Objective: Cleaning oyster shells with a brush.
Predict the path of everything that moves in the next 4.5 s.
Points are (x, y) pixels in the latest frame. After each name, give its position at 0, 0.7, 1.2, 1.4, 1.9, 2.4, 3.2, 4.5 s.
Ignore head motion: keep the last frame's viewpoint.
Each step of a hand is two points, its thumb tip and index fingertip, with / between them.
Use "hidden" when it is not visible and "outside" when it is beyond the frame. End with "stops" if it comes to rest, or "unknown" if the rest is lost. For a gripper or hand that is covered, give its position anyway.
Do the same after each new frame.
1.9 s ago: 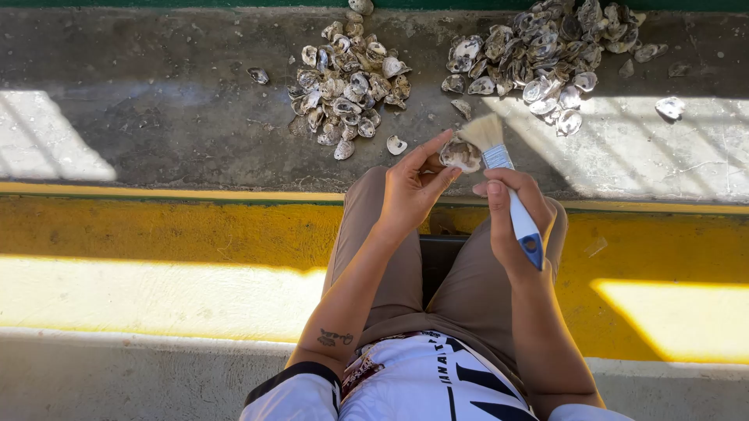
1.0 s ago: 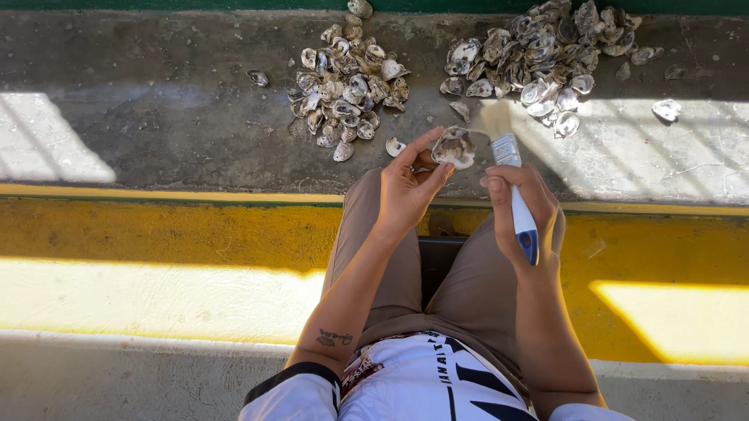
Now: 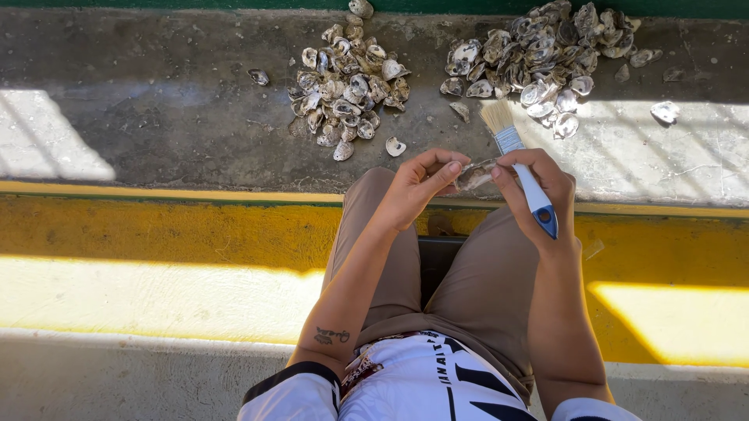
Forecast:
white and blue paintbrush: (518, 166) (510, 212) (516, 198) (505, 217) (489, 217) (505, 208) (487, 221) (493, 221)
gray and white oyster shell: (475, 174) (468, 154) (464, 162) (451, 174) (454, 162) stops
left hand: (454, 166)/(466, 162) (440, 158)/(454, 144) (441, 158)/(452, 144) (440, 156)/(448, 145) (432, 154)/(437, 142) (431, 152)/(435, 145) (428, 155)/(428, 144) (433, 157)/(436, 148)
right hand: (496, 170)/(505, 162) (491, 204)/(487, 206) (496, 187)/(498, 191) (487, 213)/(483, 213) (467, 210)/(471, 213) (487, 197)/(488, 200) (465, 220)/(470, 218) (473, 216)/(472, 218)

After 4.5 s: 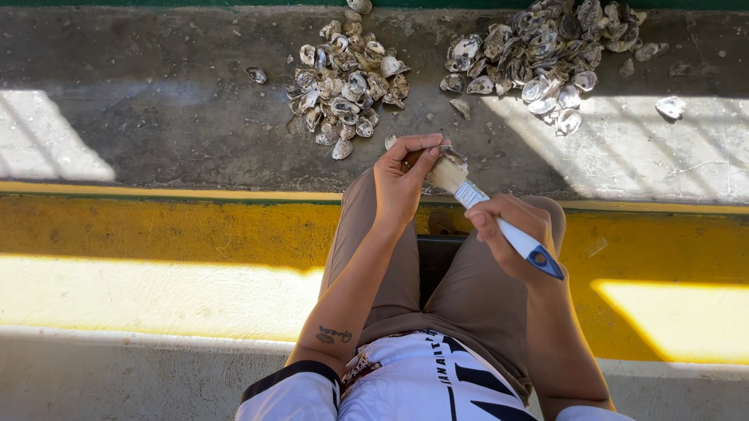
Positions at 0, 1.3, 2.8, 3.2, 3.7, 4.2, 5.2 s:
white and blue paintbrush: (494, 218) (503, 85) (510, 204) (497, 221) (505, 209) (501, 208) (514, 209)
left hand: (434, 151)/(436, 143) (407, 170)/(398, 152) (438, 150)/(461, 130) (445, 158)/(464, 136) (438, 157)/(462, 135) (441, 156)/(458, 130) (437, 149)/(451, 122)
right hand: (474, 213)/(473, 215) (483, 86)/(501, 75) (514, 197)/(494, 202) (496, 213)/(482, 216) (502, 204)/(486, 205) (487, 202)/(481, 198) (500, 209)/(493, 203)

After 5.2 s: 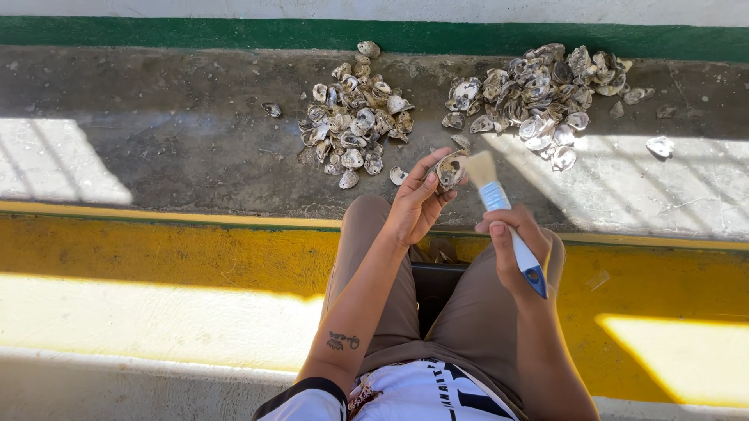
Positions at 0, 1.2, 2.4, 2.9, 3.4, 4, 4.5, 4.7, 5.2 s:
white and blue paintbrush: (506, 222) (511, 217) (503, 220) (500, 219) (499, 223) (484, 238) (487, 226) (488, 226) (532, 213)
oval oyster shell with dark spot: (452, 170) (461, 173) (462, 176) (458, 174) (460, 178) (459, 172) (454, 174) (450, 173) (438, 162)
left hand: (435, 172)/(447, 150) (444, 174)/(458, 154) (440, 173)/(460, 155) (439, 172)/(459, 153) (441, 176)/(457, 160) (437, 172)/(452, 155) (433, 170)/(452, 156) (435, 169)/(451, 154) (418, 163)/(438, 146)
right hand: (492, 222)/(486, 218) (492, 211)/(493, 209) (483, 212)/(483, 212) (483, 213)/(489, 206) (488, 212)/(493, 197) (475, 223)/(477, 211) (471, 218)/(474, 206) (473, 218)/(478, 205) (513, 209)/(523, 197)

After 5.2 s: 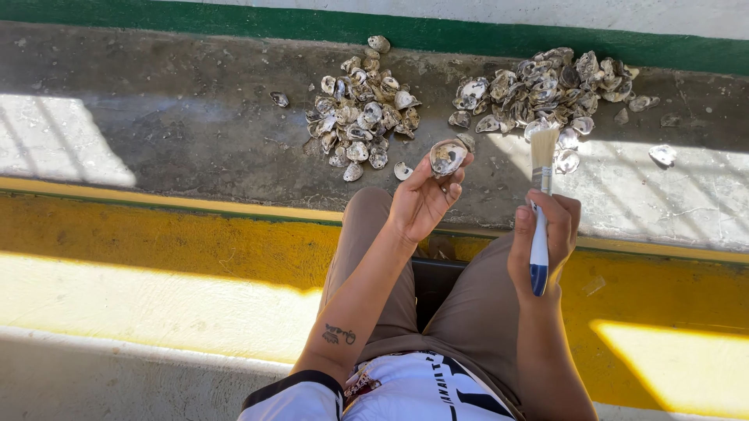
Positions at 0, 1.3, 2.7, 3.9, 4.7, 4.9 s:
white and blue paintbrush: (541, 210) (528, 217) (508, 234) (527, 213) (526, 226) (528, 221)
oval oyster shell with dark spot: (447, 157) (462, 172) (463, 182) (451, 182) (456, 185) (458, 168)
left hand: (427, 156)/(448, 141) (462, 188)/(456, 169) (470, 196)/(460, 180) (461, 189)/(454, 182) (463, 198)/(451, 185) (453, 180)/(448, 167)
right hand: (521, 205)/(533, 194) (517, 206)/(514, 203) (504, 221)/(490, 225) (524, 204)/(515, 204) (523, 214)/(511, 213) (520, 215)/(516, 210)

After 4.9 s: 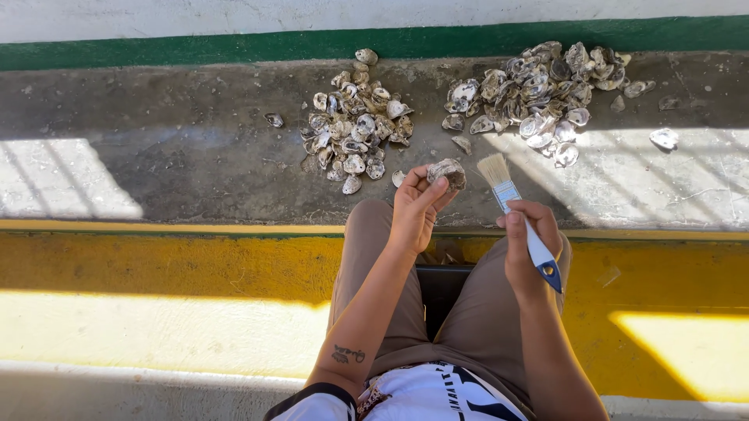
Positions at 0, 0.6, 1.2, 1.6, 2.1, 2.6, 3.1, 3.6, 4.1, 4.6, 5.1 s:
white and blue paintbrush: (520, 220) (482, 244) (508, 223) (499, 224) (494, 226) (483, 232) (497, 230) (513, 219) (516, 219) (525, 225) (515, 227)
oval oyster shell with dark spot: (446, 174) (446, 178) (442, 178) (441, 179) (442, 178) (444, 176) (438, 176) (428, 184) (434, 186) (438, 187) (434, 193)
left hand: (443, 186)/(437, 174) (425, 175)/(436, 173) (419, 174)/(431, 172) (418, 174)/(430, 173) (421, 175)/(432, 175) (423, 176)/(432, 175) (420, 177)/(428, 174) (411, 177)/(416, 175) (415, 180)/(420, 181) (415, 186)/(423, 188) (411, 184)/(419, 189)
right hand: (511, 215)/(507, 210) (473, 231)/(474, 227) (489, 221)/(490, 218) (478, 219)/(482, 217) (477, 218)/(478, 216) (468, 225)/(470, 219) (491, 217)/(484, 219) (508, 209)/(495, 211) (513, 207)/(501, 209) (518, 214)/(511, 212) (505, 216)/(502, 215)

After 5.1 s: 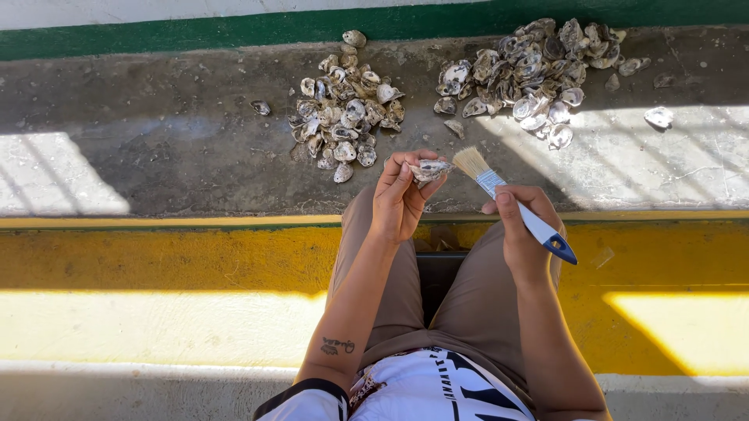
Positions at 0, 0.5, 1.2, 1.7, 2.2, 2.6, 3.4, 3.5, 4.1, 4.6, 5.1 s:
white and blue paintbrush: (514, 205) (492, 220) (465, 209) (475, 217) (526, 164) (518, 122) (509, 151) (524, 153) (493, 190) (480, 194) (509, 169)
oval oyster shell with dark spot: (429, 171) (421, 180) (424, 191) (432, 209) (407, 183) (389, 165) stops
elongated speckled oyster shell: hidden hidden hidden hidden hidden hidden (458, 165) (455, 158) (431, 162) (433, 158) (456, 177)
left hand: (405, 162)/(414, 167) (400, 153)/(434, 150) (409, 158)/(442, 163) (420, 179)/(443, 179) (385, 167)/(351, 150) (425, 218)/(416, 200) (447, 174)/(452, 173) (444, 174)/(448, 173) (428, 171)/(431, 169) (424, 173)/(427, 170) (437, 187)/(446, 182)
right hand: (503, 194)/(500, 193) (480, 213)/(475, 210) (446, 203)/(451, 200) (461, 210)/(465, 208) (505, 168)/(512, 166) (498, 134)/(508, 126) (486, 155)/(499, 148) (499, 153)/(507, 148) (485, 186)/(472, 195) (476, 189)/(463, 198) (477, 176)/(493, 173)

